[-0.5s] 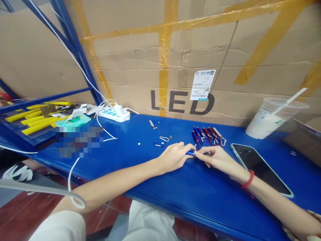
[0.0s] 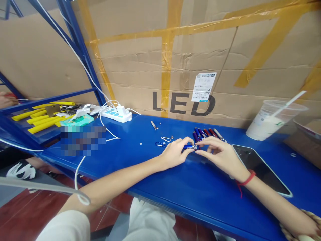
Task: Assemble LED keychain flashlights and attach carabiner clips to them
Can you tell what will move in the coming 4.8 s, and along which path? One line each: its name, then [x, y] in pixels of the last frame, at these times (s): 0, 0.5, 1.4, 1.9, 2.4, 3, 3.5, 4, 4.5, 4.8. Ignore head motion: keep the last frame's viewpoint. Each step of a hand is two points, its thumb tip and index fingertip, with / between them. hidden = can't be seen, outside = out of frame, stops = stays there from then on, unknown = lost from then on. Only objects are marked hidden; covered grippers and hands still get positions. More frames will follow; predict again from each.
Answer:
blue keychain flashlight body: [189, 147] [190, 153] [192, 156] [191, 151] [191, 149] [189, 150] [192, 153] [192, 156] [192, 153] [192, 151]
left hand: [194, 149]/[195, 146] [194, 155]/[193, 155] [192, 156]/[191, 157] [194, 154]/[196, 150] [194, 152]/[195, 149] [197, 152]/[198, 152] [195, 155]/[200, 156] [194, 156]/[197, 158] [195, 155]/[198, 153] [194, 153]/[197, 150]
right hand: [197, 150]/[196, 145] [197, 153]/[198, 155] [194, 155]/[197, 160] [194, 153]/[196, 156] [196, 150]/[196, 153] [203, 151]/[199, 151] [200, 152]/[200, 153] [196, 155]/[199, 160] stops

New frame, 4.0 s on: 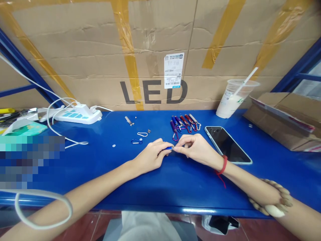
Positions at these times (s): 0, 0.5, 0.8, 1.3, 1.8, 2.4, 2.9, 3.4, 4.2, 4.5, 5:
blue keychain flashlight body: [169, 149] [169, 146] [168, 143] [167, 143] [143, 138] [115, 143] [118, 148] [122, 150] [112, 133] [117, 138] [118, 140]
left hand: [170, 149]/[174, 150] [171, 148]/[175, 144] [170, 146]/[173, 142] [171, 145]/[173, 144] [146, 141]/[151, 140] [118, 144]/[119, 143] [121, 150]/[120, 152] [128, 151]/[126, 150] [119, 134]/[117, 132] [125, 138]/[122, 136] [126, 141]/[123, 138]
right hand: [171, 148]/[176, 151] [171, 146]/[175, 151] [171, 142]/[176, 151] [173, 143]/[173, 142] [143, 139]/[152, 141] [117, 142]/[125, 143] [115, 150]/[127, 152] [123, 148]/[132, 152] [142, 130]/[149, 133] [142, 132]/[149, 134] [143, 134]/[148, 135]

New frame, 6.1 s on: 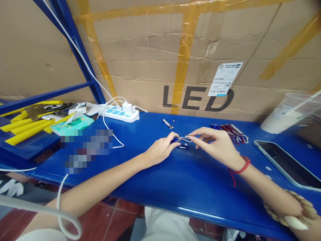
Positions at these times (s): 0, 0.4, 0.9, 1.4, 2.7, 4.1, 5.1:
blue keychain flashlight body: [175, 140] [180, 146] [179, 153] [180, 152] [177, 150] [171, 140] [174, 146]
left hand: [179, 142]/[180, 141] [182, 149]/[183, 147] [180, 155]/[180, 156] [181, 153]/[181, 152] [181, 152]/[182, 153] [179, 140]/[177, 140] [184, 147]/[185, 148]
right hand: [190, 138]/[189, 138] [186, 145]/[185, 147] [184, 152]/[186, 161] [180, 152]/[187, 163] [185, 149]/[184, 152] [187, 156]/[183, 149] [188, 149]/[182, 147]

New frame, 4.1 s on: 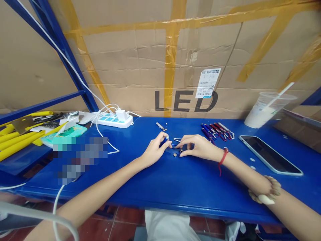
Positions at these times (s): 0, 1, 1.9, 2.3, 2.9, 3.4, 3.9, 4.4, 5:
blue keychain flashlight body: [164, 142] [167, 147] [163, 145] [164, 146] [167, 148] [168, 149] [168, 146] stops
small dark metal flashlight cap: [181, 151] hidden [175, 153] [179, 152] hidden hidden hidden [169, 162] [170, 164]
left hand: [171, 141]/[169, 141] [176, 148]/[177, 148] [169, 143]/[164, 147] [169, 143]/[162, 148] [172, 146]/[163, 152] [171, 147]/[163, 153] [173, 145]/[169, 146] [172, 143]/[170, 142] [172, 144]/[170, 143]
right hand: [179, 156]/[176, 149] [179, 149]/[174, 147] [177, 157]/[176, 154] [181, 150]/[180, 152] unknown

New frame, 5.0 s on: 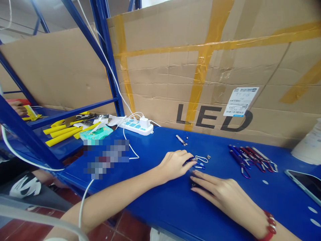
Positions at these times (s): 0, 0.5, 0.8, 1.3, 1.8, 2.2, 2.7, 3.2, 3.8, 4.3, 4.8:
blue keychain flashlight body: [190, 161] [188, 164] [189, 164] [191, 164] [190, 166] [189, 165] [190, 167] [191, 169] [192, 167] [192, 169] [191, 167]
small dark metal flashlight cap: [194, 184] [192, 182] [190, 190] [189, 189] hidden hidden hidden hidden [190, 188] stops
left hand: [196, 162]/[193, 160] [193, 162]/[188, 165] [194, 163]/[190, 165] [198, 165]/[192, 165] [198, 165]/[191, 166] [196, 164]/[188, 166] [197, 167]/[187, 170] [198, 169]/[189, 172] [199, 168]/[191, 168] [198, 168]/[191, 170] [196, 165]/[190, 168]
right hand: [198, 186]/[191, 181] [197, 186]/[192, 180] [196, 192]/[188, 187] [194, 191]/[187, 187] [193, 193]/[186, 186] [199, 193]/[189, 190] [203, 193]/[187, 189] [200, 194]/[187, 192] [200, 194]/[188, 190] [199, 187]/[188, 184] [198, 186]/[189, 183]

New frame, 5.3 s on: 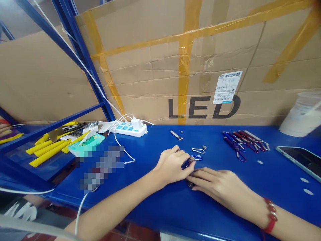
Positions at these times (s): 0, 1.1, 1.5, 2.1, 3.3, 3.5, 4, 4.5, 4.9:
blue keychain flashlight body: [188, 163] [179, 152] [179, 154] [183, 156] [188, 155] [186, 155] [184, 156] stops
small dark metal flashlight cap: [190, 184] hidden hidden hidden hidden [186, 193] stops
left hand: [193, 160]/[189, 163] [182, 150]/[180, 152] [183, 151]/[178, 156] [188, 153]/[182, 155] [192, 157]/[188, 156] [192, 157]/[188, 155] [191, 156]/[186, 155] [189, 156]/[184, 155] [189, 157]/[184, 157]
right hand: [195, 186]/[188, 181] [192, 197]/[180, 188] [193, 195]/[179, 188] [193, 196]/[178, 189] [200, 197]/[185, 195] [201, 195]/[186, 193] [199, 191]/[189, 183] [216, 204]/[189, 199] [201, 194]/[185, 187]

